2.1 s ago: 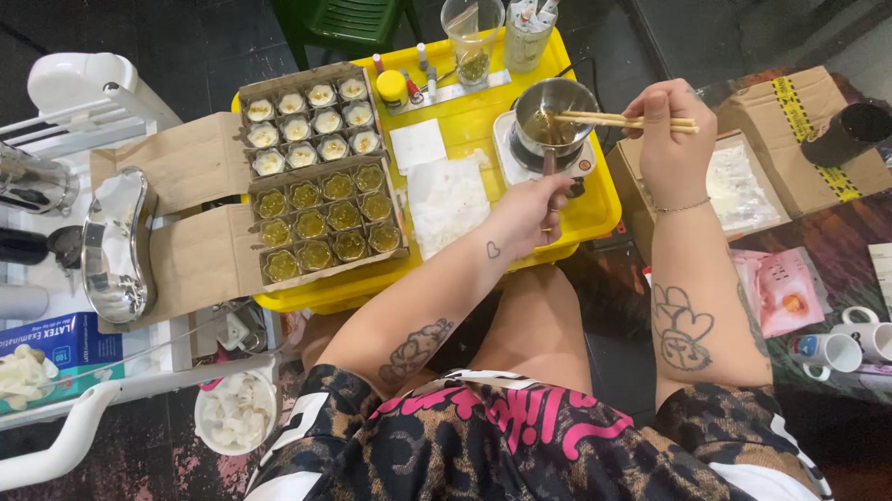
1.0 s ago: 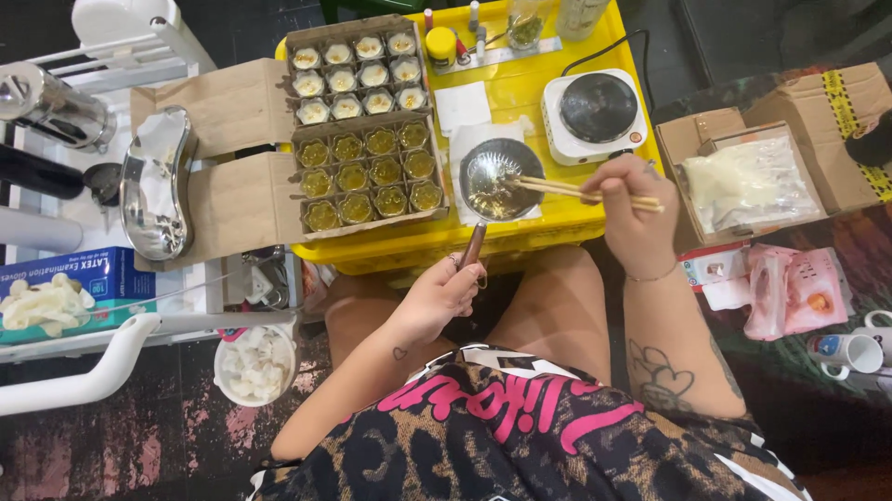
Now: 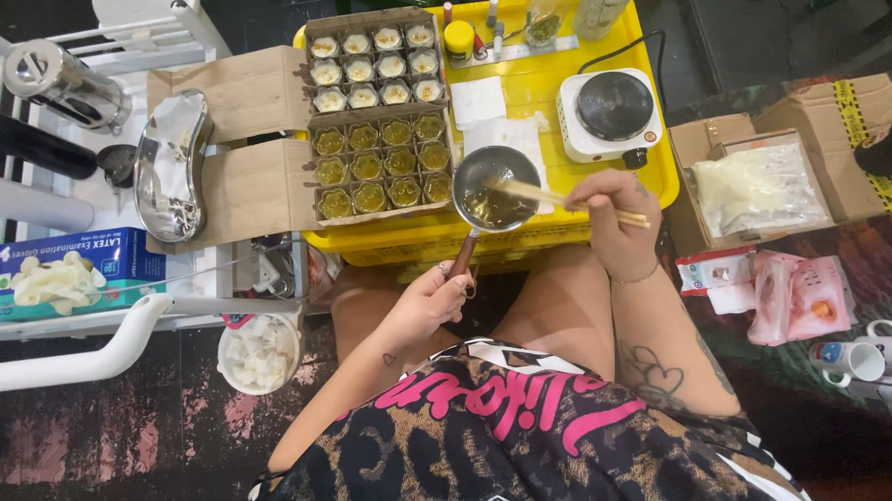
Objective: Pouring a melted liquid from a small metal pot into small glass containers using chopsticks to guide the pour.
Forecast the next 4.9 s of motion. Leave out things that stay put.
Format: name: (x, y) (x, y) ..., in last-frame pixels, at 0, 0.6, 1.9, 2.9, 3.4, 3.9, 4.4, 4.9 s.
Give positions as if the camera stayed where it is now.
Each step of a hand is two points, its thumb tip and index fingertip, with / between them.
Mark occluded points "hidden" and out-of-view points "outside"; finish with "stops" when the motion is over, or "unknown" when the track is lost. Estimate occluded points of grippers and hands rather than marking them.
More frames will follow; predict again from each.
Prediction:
small steel pot with wooden handle: (496, 191) (497, 198) (489, 203) (485, 198) stops
pair of wooden chopsticks: (569, 203) (570, 197) (565, 218) (579, 218) (565, 228) (557, 237) (556, 221) (539, 243)
right hand: (592, 193)/(585, 195) (600, 187)/(592, 181) (589, 201)/(589, 192) (594, 211)/(589, 207) (571, 223)/(572, 224) (547, 251)/(558, 238) (559, 232)/(564, 223) (556, 249)/(553, 238)

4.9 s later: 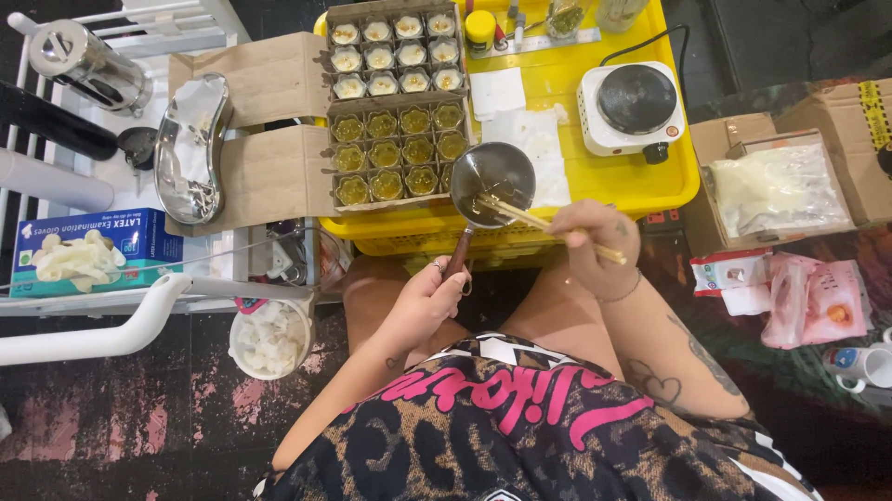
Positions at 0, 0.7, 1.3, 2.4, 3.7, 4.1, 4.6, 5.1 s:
pair of wooden chopsticks: (552, 228) (548, 227) (582, 196) (581, 213) (542, 238) (568, 219) (565, 219) (537, 232)
right hand: (569, 235)/(566, 224) (570, 240)/(569, 221) (606, 209)/(605, 189) (594, 199)/(595, 198) (549, 244)/(549, 233) (565, 222)/(571, 218) (584, 215)/(588, 209) (540, 240)/(543, 228)

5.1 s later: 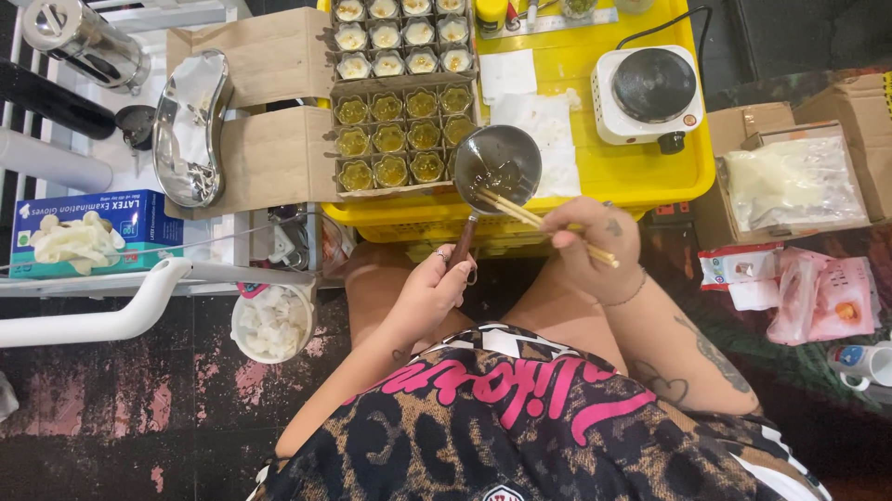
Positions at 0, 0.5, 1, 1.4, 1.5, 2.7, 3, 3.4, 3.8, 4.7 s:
small steel pot with wooden handle: (496, 171) (496, 171) (494, 169) (490, 167) (490, 168) (390, 53) (377, 40) (380, 37) stops
pair of wooden chopsticks: (546, 227) (536, 231) (550, 220) (573, 196) (581, 193) (508, 56) (477, 34) (479, 36) (497, 51) (468, 69)
left hand: (467, 266)/(470, 268) (467, 265)/(471, 266) (466, 265)/(471, 265) (462, 264)/(467, 264) (461, 265)/(466, 265) (394, 158)/(398, 156) (389, 132)/(390, 133) (391, 122)/(392, 127) stops
right hand: (549, 235)/(552, 223) (524, 237)/(531, 226) (537, 217)/(542, 212) (575, 183)/(574, 181) (582, 178)/(582, 177) (547, 47)/(524, 59) (507, 22)/(487, 33) (504, 28)/(489, 37) (543, 18)/(524, 32) (483, 49)/(474, 62)

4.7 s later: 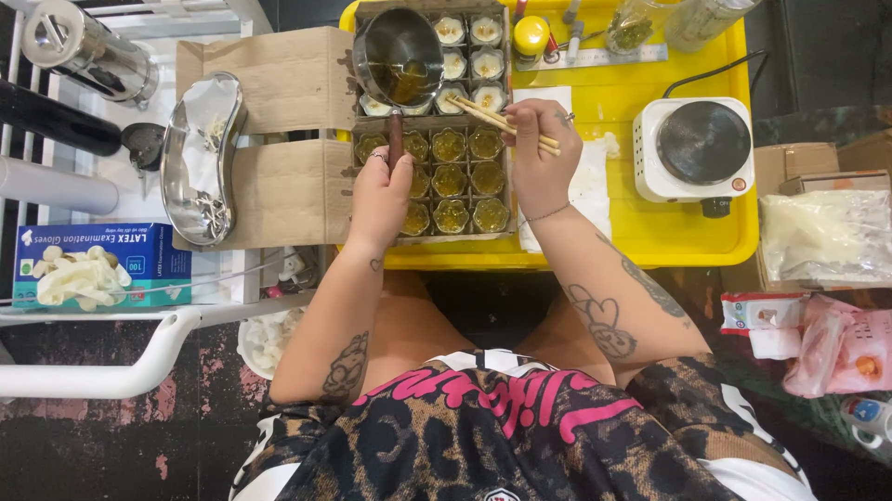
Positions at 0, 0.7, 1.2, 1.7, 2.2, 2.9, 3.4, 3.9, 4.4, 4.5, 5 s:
pair of wooden chopsticks: (505, 124) (515, 121) (518, 123) stops
right hand: (525, 107)/(511, 112) (542, 108)/(531, 110) (549, 110)/(541, 108) (541, 115)/(540, 108) (544, 113)/(542, 108) (547, 114)/(545, 111) (549, 115)/(546, 111) (550, 114)/(547, 112) (551, 116)/(543, 117) stops

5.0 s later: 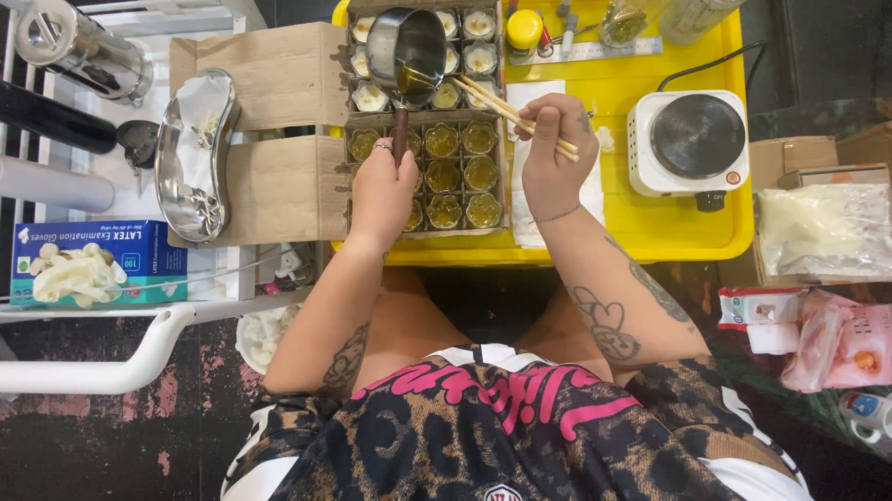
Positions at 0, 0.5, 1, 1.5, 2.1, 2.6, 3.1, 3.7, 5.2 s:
small steel pot with wooden handle: (406, 57) (400, 48) (350, 46) (349, 49) (364, 53) (368, 54) (370, 54) (399, 55) (393, 116)
pair of wooden chopsticks: (516, 117) (519, 104) (515, 92) (520, 100) (523, 106) (523, 108) (524, 109) (509, 119) (465, 158)
left hand: (409, 154)/(403, 155) (405, 138)/(407, 145) (365, 136)/(369, 135) (367, 142)/(369, 149) (378, 148)/(374, 146) (382, 149)/(378, 153) (382, 149)/(378, 150) (386, 165)/(389, 163) (383, 222)/(387, 216)
right hand: (546, 108)/(534, 112) (562, 104)/(546, 102) (575, 97)/(551, 90) (576, 103)/(553, 98) (575, 107)/(551, 106) (577, 109)/(552, 108) (577, 110)/(552, 109) (557, 110)/(543, 104) (470, 142)/(472, 142)

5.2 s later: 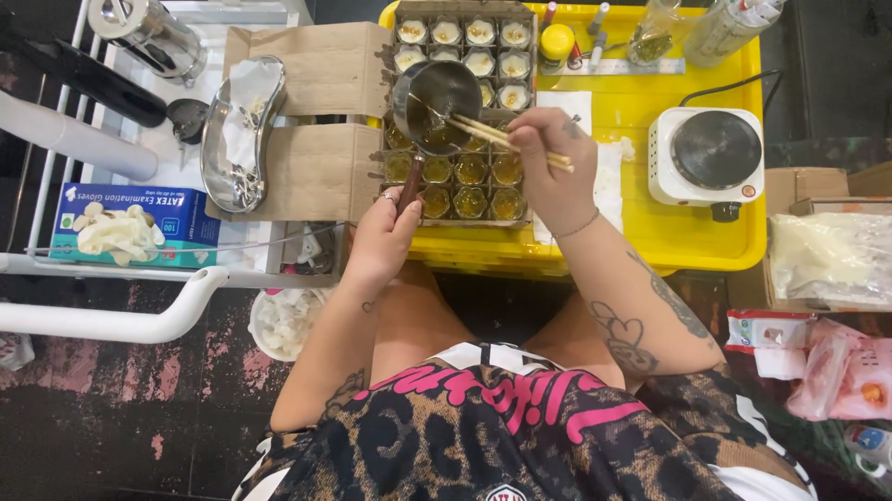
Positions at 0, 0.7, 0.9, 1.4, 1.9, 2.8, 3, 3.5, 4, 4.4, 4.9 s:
small steel pot with wooden handle: (438, 107) (454, 129) (483, 135) (497, 133) (444, 102) (365, 51) (365, 47) (377, 50) (381, 48) stops
pair of wooden chopsticks: (509, 142) (525, 167) (559, 177) (571, 176) (524, 141) (448, 55) (448, 56) (455, 62) stops
left hand: (418, 206)/(421, 201) (434, 223)/(436, 220) (460, 230)/(462, 226) (475, 227)/(477, 223) (436, 205)/(437, 198) (378, 139)/(377, 141) (378, 138)/(375, 141) (385, 139)/(379, 142) stops
right hand: (516, 126)/(516, 129) (528, 155)/(527, 151) (570, 167)/(567, 166) (582, 162)/(578, 164) (536, 119)/(530, 121) (461, 25)/(449, 31) (460, 29)/(445, 33) (468, 36)/(455, 37) (470, 40)/(456, 44) (473, 39)/(459, 42) (478, 39)/(461, 41)

